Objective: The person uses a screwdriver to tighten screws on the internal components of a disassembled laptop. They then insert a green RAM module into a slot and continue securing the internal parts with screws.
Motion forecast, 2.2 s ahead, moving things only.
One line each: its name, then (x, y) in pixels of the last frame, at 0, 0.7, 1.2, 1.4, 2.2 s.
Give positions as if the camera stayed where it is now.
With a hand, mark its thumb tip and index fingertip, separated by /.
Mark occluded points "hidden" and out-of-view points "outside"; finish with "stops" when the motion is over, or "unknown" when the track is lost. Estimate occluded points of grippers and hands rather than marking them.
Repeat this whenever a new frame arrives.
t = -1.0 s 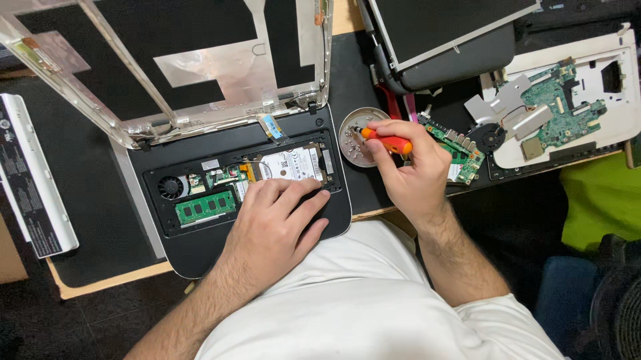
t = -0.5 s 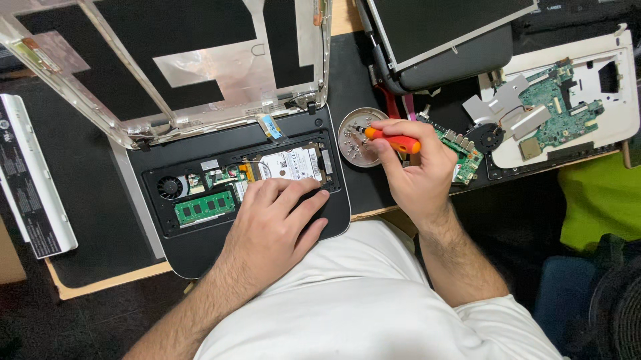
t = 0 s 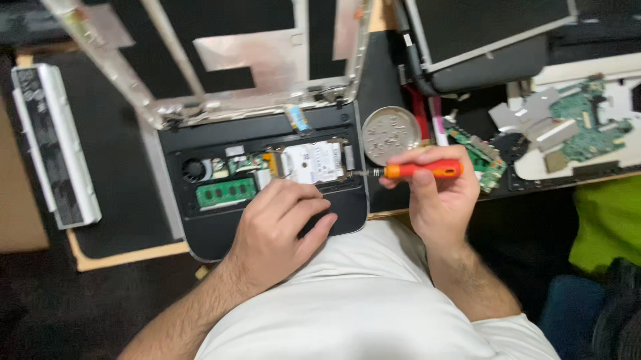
orange-handled screwdriver: (411, 171) (364, 188) (362, 192) (361, 191) (366, 185)
left hand: (334, 214)/(330, 206) (310, 196)/(311, 196) (311, 198)/(313, 198) (312, 198)/(313, 198) (282, 237)/(280, 237)
right hand: (424, 171)/(424, 162) (356, 196)/(375, 178) (345, 197)/(368, 181) (344, 197)/(367, 181) (359, 190)/(371, 175)

